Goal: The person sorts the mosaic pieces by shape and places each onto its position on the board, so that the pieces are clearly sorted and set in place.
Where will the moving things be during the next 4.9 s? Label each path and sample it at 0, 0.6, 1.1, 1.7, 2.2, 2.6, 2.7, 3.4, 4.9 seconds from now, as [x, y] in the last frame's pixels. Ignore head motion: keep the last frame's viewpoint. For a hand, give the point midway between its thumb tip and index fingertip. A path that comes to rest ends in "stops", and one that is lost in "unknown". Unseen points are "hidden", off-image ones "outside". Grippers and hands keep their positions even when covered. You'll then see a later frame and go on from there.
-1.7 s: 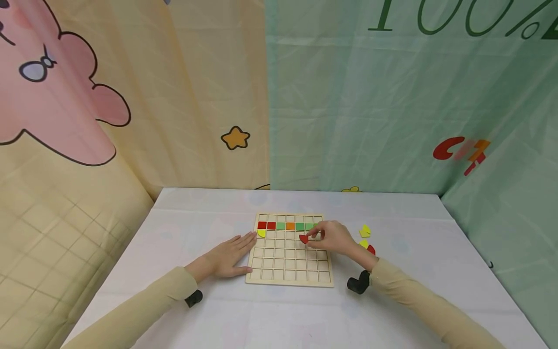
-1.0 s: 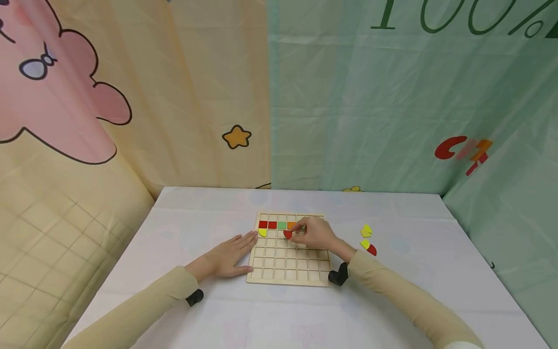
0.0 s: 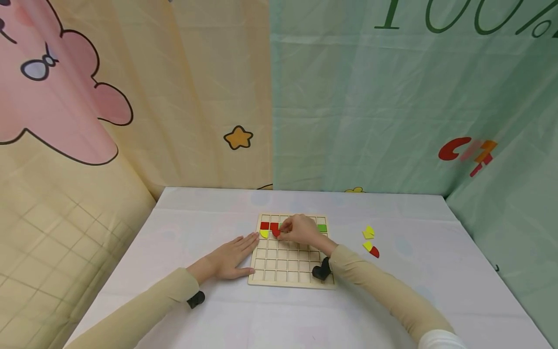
right hand: [277, 236] [275, 237] [274, 237] [274, 237] [274, 237] [274, 236] [275, 236] [292, 231] [366, 232]

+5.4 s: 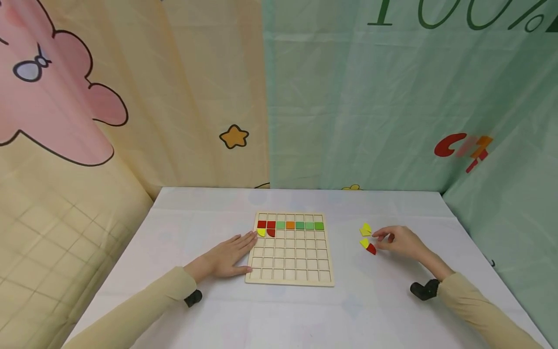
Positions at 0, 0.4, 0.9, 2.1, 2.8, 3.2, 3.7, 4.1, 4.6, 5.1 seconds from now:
red quarter-circle mosaic piece: [371, 249] [371, 249] [371, 247] [371, 250] [363, 252] [363, 251] [361, 252] [359, 253] stops
right hand: [374, 243] [371, 248] [370, 250] [374, 252] [367, 254] [367, 255] [365, 255] stops

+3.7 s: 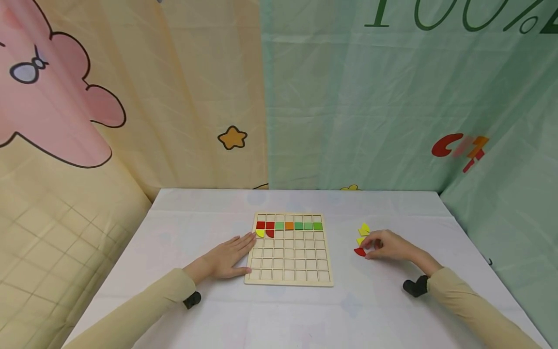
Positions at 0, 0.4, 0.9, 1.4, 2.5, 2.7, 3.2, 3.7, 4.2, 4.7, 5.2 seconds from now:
red quarter-circle mosaic piece: [360, 252] [358, 253] [357, 252] [355, 252] [341, 241] [335, 238] [323, 233] [311, 230] [300, 232] [291, 232] [283, 234]
right hand: [364, 255] [361, 255] [362, 255] [360, 255] [345, 245] [339, 242] [327, 236] [313, 234] [302, 235] [292, 236] [284, 236]

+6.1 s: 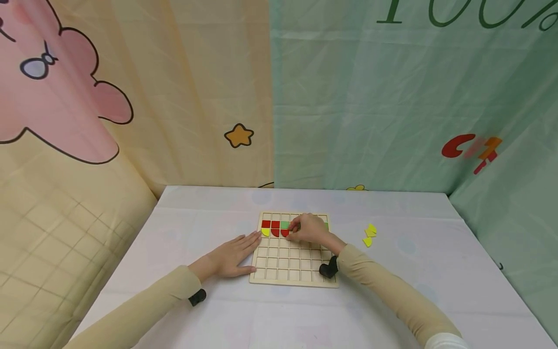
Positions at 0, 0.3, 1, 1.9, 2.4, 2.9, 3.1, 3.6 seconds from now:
right hand: [286, 237] [286, 237] [285, 236] [293, 232] [309, 232] [328, 232] [337, 234] [356, 235]

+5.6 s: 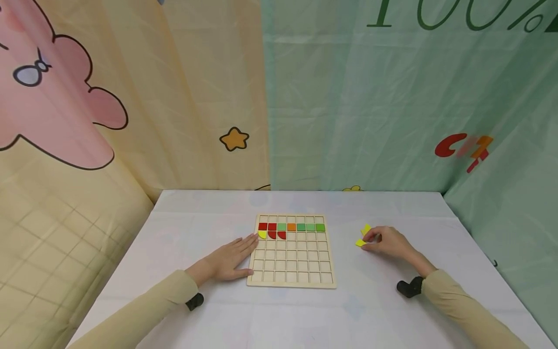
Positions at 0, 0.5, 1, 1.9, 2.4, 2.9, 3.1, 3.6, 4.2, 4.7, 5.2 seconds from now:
yellow quarter-circle mosaic piece: [360, 243] [360, 244] [361, 244] [360, 243] [358, 243] [349, 238] [344, 236] [331, 232] [317, 229] [303, 229] [294, 232]
right hand: [363, 246] [360, 245] [362, 246] [363, 247] [362, 247] [352, 242] [347, 241] [333, 236] [317, 233] [304, 233] [295, 235]

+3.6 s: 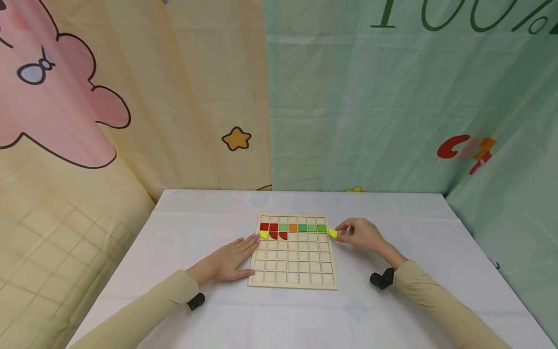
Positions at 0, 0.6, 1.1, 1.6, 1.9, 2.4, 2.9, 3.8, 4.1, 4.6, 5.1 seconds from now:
yellow quarter-circle mosaic piece: [333, 233] [319, 230] [305, 229] [296, 232] stops
right hand: [335, 237] [319, 233] [306, 233] [297, 236] [295, 237] [293, 238] [292, 238] [293, 237] [293, 237] [306, 237] [327, 234]

